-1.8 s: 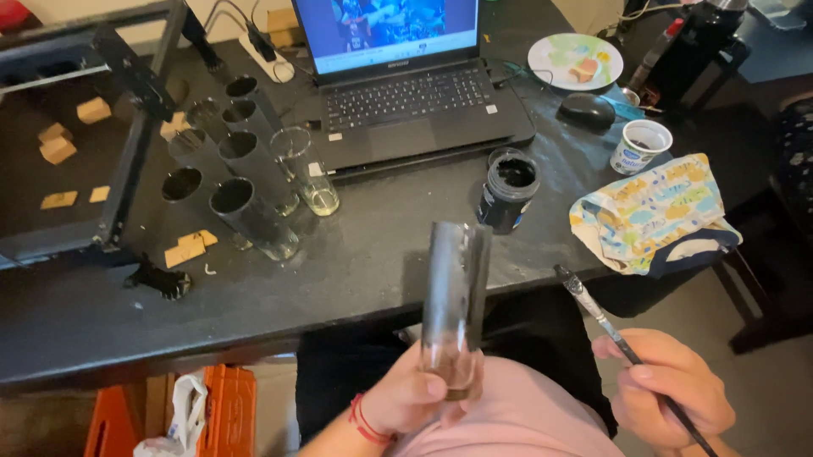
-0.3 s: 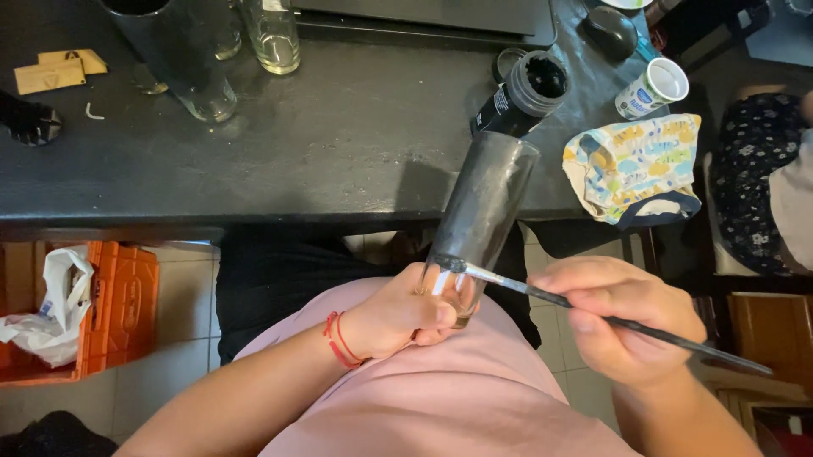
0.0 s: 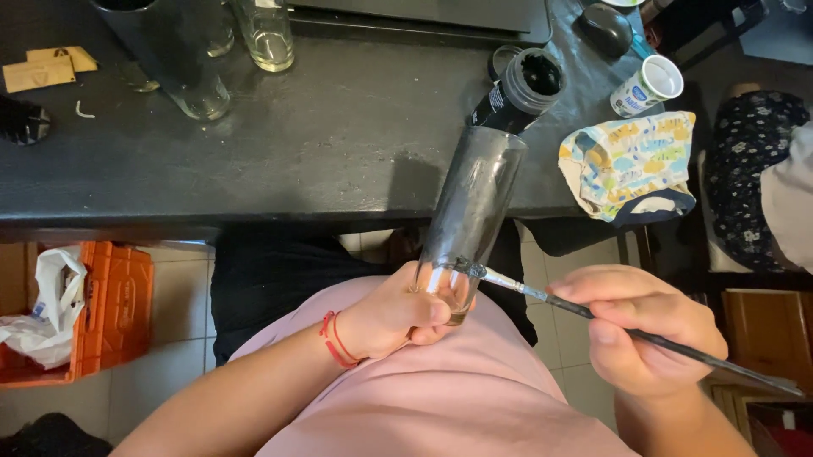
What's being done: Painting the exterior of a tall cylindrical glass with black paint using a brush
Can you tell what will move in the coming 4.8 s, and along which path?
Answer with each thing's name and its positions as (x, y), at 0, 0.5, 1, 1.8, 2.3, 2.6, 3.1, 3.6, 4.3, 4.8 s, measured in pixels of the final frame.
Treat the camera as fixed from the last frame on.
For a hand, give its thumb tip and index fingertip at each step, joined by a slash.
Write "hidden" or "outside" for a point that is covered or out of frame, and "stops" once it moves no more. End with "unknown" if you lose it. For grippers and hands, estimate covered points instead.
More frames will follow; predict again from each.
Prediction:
tall glass partly painted black: (470, 225) (467, 226) (468, 226) (474, 235) (476, 234) (471, 242) (440, 227) (424, 227) (428, 228) (430, 230)
black-handled paintbrush: (622, 330) (629, 330) (620, 285) (571, 257) (662, 279) (616, 353) (618, 205) (619, 79) (591, 87) (594, 87)
left hand: (444, 318)/(442, 311) (444, 320)/(465, 314) (451, 326)/(458, 299) (446, 330)/(462, 316) (432, 325)/(435, 317) (431, 327)/(431, 323) (428, 313)/(437, 309) (434, 314)/(438, 303) (435, 313)/(423, 307) (440, 318)/(425, 315)
right hand: (597, 321)/(597, 309) (600, 321)/(601, 310) (619, 291)/(608, 282) (581, 243)/(575, 255) (654, 277)/(632, 274) (609, 359)/(617, 352) (766, 242)/(720, 255) (590, 82)/(598, 83) (570, 85)/(572, 93) (569, 80)/(576, 89)

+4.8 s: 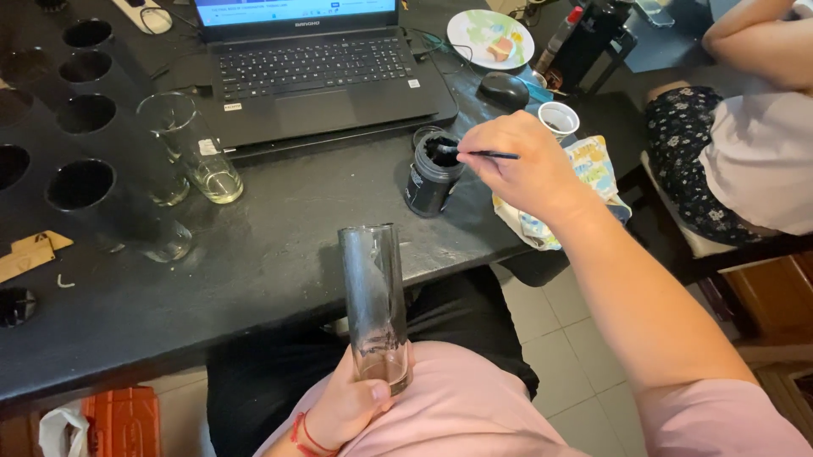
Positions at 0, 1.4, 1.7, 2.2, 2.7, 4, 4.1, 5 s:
tall glass partly painted black: (375, 306) (381, 304) (391, 313) (399, 324) (397, 330) (345, 266) (342, 267) (351, 269)
black-handled paintbrush: (479, 152) (532, 338) (540, 347) (583, 310) (591, 275) (470, 112) (485, 102) (459, 125)
left hand: (396, 388)/(392, 386) (377, 387)/(410, 376) (382, 406)/(406, 387) (364, 412)/(417, 388) (361, 414)/(414, 389) (375, 337)/(393, 319) (372, 338)/(391, 320) (380, 344)/(397, 325)
right hand: (458, 152)/(466, 157) (507, 335)/(499, 323) (501, 336)/(505, 329) (569, 317)/(564, 291) (582, 278)/(582, 263) (450, 126)/(454, 137) (472, 106)/(474, 123) (443, 140)/(465, 160)

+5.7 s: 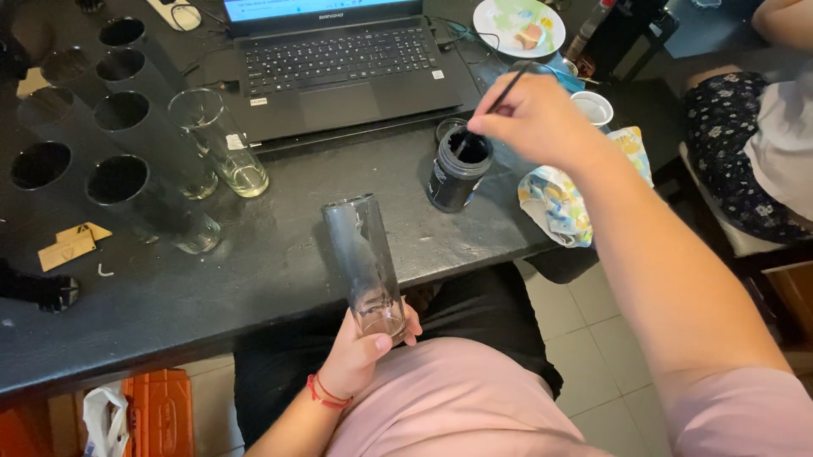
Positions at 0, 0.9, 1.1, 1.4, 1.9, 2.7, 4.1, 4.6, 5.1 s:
tall glass partly painted black: (365, 268) (398, 289) (397, 291) (399, 294) (401, 300) (399, 296) (407, 273) stops
black-handled paintbrush: (493, 107) (548, 228) (521, 226) (531, 229) (594, 307) (580, 359) (537, 386) (551, 356) (555, 340)
left hand: (392, 341)/(410, 322) (402, 366)/(436, 371) (396, 372)/(437, 375) (398, 381)/(438, 387) (411, 386)/(431, 376) (412, 384)/(433, 382) (427, 353)/(399, 346) (427, 346)/(407, 336) (429, 353)/(423, 338)
right hand: (472, 121)/(475, 128) (561, 231)/(552, 220) (530, 228)/(527, 219) (533, 236)/(538, 222) (555, 302)/(554, 290) (532, 357)/(534, 348) (505, 378)/(511, 369) (510, 332)/(507, 328) (500, 319)/(511, 322)

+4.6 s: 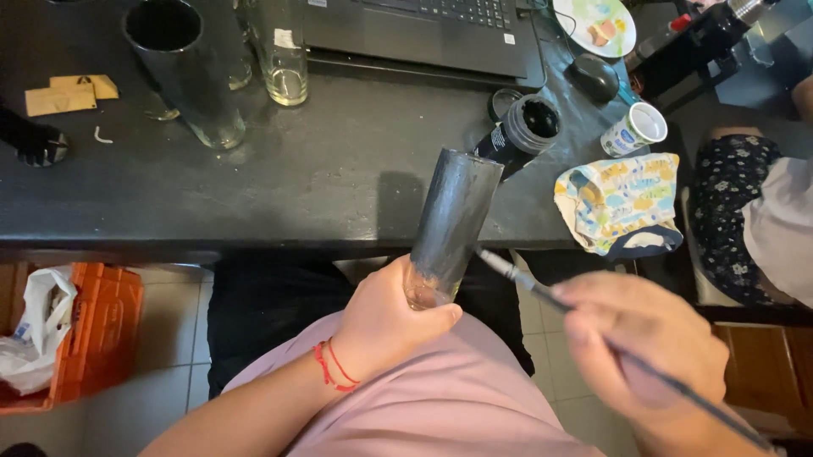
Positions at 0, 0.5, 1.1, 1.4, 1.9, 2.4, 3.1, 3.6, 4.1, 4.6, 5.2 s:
tall glass partly painted black: (452, 231) (453, 235) (459, 266) (456, 273) (449, 268) (452, 271) (441, 259) (445, 272) (451, 285) (454, 290) (460, 294)
black-handled paintbrush: (616, 348) (628, 333) (706, 312) (720, 281) (695, 321) (692, 324) (658, 309) (685, 277) (711, 300) (705, 321) (700, 330)
left hand: (454, 310)/(431, 297) (451, 318)/(444, 302) (434, 353)/(453, 338) (419, 353)/(458, 338) (420, 343)/(441, 352) (422, 345)/(446, 347) (405, 335)/(444, 340) (393, 348)/(440, 350) (397, 355)/(447, 345) (408, 372)/(455, 343) (422, 379)/(453, 348)
right hand: (572, 316)/(573, 311) (569, 300)/(581, 305) (653, 322)/(680, 309) (677, 276)/(708, 269) (725, 364)/(736, 332) (702, 339)/(717, 328) (632, 314)/(634, 296) (676, 278)/(678, 266) (674, 289)/(690, 275) (701, 332)/(728, 317) (666, 332)/(695, 312)

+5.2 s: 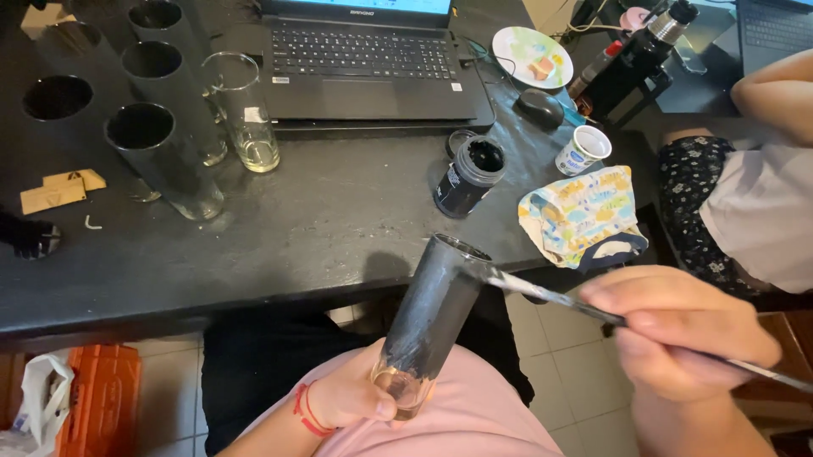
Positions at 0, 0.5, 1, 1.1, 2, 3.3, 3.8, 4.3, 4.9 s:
tall glass partly painted black: (432, 325) (438, 329) (448, 325) (447, 325) (419, 304) (412, 308) (418, 308) (425, 314) (429, 307)
black-handled paintbrush: (639, 329) (645, 353) (621, 365) (622, 365) (625, 376) (610, 293) (608, 317) (610, 358) (624, 354)
left hand: (401, 412)/(434, 378) (412, 416)/(412, 394) (420, 410)/(407, 386) (421, 410)/(409, 386) (412, 392)/(398, 380) (380, 385)/(425, 371) (390, 384)/(427, 374) (406, 404)/(416, 383) (419, 392)/(392, 386)
right hand: (613, 335)/(631, 313) (599, 345)/(621, 331) (609, 347)/(615, 350) (585, 359)/(621, 363) (656, 385)/(639, 375) (626, 312)/(620, 286) (587, 299)/(566, 281) (589, 337)/(552, 321) (617, 335)/(567, 311)

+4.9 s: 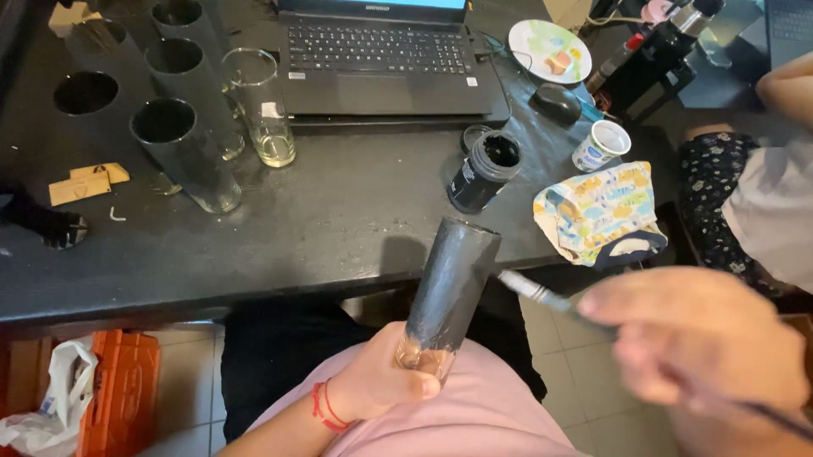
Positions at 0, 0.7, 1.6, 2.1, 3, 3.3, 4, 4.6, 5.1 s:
tall glass partly painted black: (447, 302) (445, 313) (451, 316) (451, 313) (454, 314) (456, 316) (432, 303) stops
black-handled paintbrush: (648, 353) (644, 301) (663, 316) (666, 330) (668, 333) (664, 350) (675, 322) stops
left hand: (438, 386)/(410, 379) (423, 398)/(449, 366) (435, 400)/(414, 385) (439, 394)/(428, 381) (434, 398)/(422, 379) (432, 398)/(416, 383) (430, 387)/(436, 359) (430, 393)/(431, 366) (432, 390)/(413, 379)
right hand: (640, 333)/(588, 309) (659, 320)/(663, 294) (648, 315)/(656, 302) (675, 333)/(682, 320) (703, 353)/(699, 338) (658, 355)/(650, 333) (744, 358)/(732, 342) (762, 358)/(738, 335) (764, 356)/(742, 340)

